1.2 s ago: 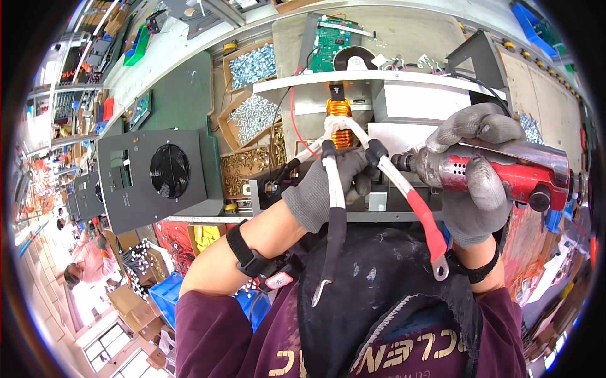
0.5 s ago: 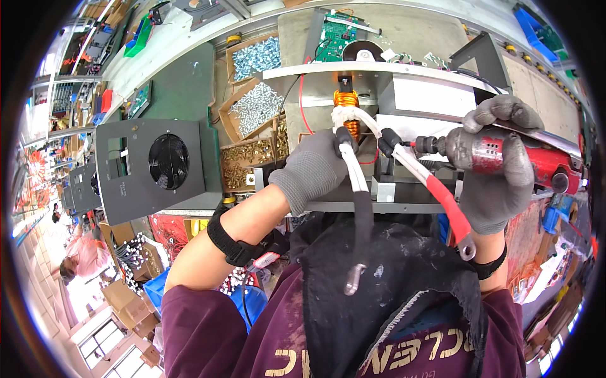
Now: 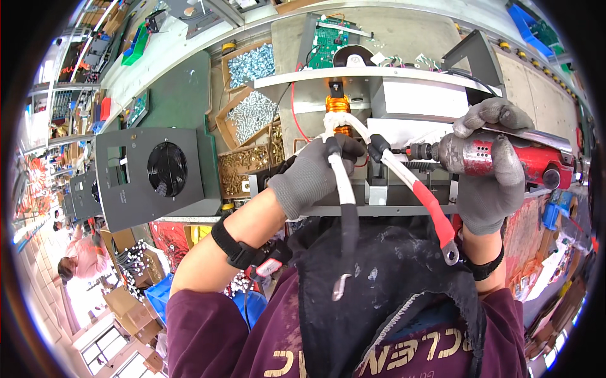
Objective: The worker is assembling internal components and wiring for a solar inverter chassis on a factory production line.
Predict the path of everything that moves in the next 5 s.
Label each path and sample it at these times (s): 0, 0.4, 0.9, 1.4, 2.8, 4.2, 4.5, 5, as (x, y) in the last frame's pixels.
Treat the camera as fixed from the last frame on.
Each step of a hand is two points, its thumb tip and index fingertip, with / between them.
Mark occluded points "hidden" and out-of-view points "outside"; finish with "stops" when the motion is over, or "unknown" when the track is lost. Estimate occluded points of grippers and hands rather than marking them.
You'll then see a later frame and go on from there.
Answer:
red pneumatic screwdriver: (496, 157) (489, 162) (487, 168) (481, 172) (470, 154) (454, 113) (440, 111) (506, 145)
left hand: (357, 160)/(360, 154) (369, 156)/(371, 166) (369, 155)/(365, 167) (368, 151)/(371, 163) (364, 162)/(359, 159) (362, 149)/(362, 139) (362, 151)/(360, 140) (299, 113)/(310, 116)
right hand: (507, 150)/(499, 110) (494, 154)/(484, 114) (491, 159)/(484, 118) (482, 166)/(481, 119) (460, 142)/(467, 107) (418, 97)/(414, 69) (405, 101)/(397, 81) (511, 139)/(508, 67)

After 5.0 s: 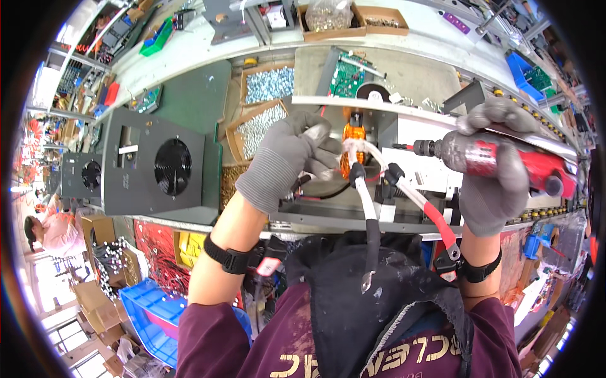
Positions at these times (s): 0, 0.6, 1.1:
red pneumatic screwdriver: (499, 160) (502, 152) (539, 226)
left hand: (331, 132)/(337, 137) (368, 96)/(378, 121) (361, 118)/(382, 148)
right hand: (503, 155)/(503, 111) (503, 161)/(513, 121) (519, 219)/(536, 176)

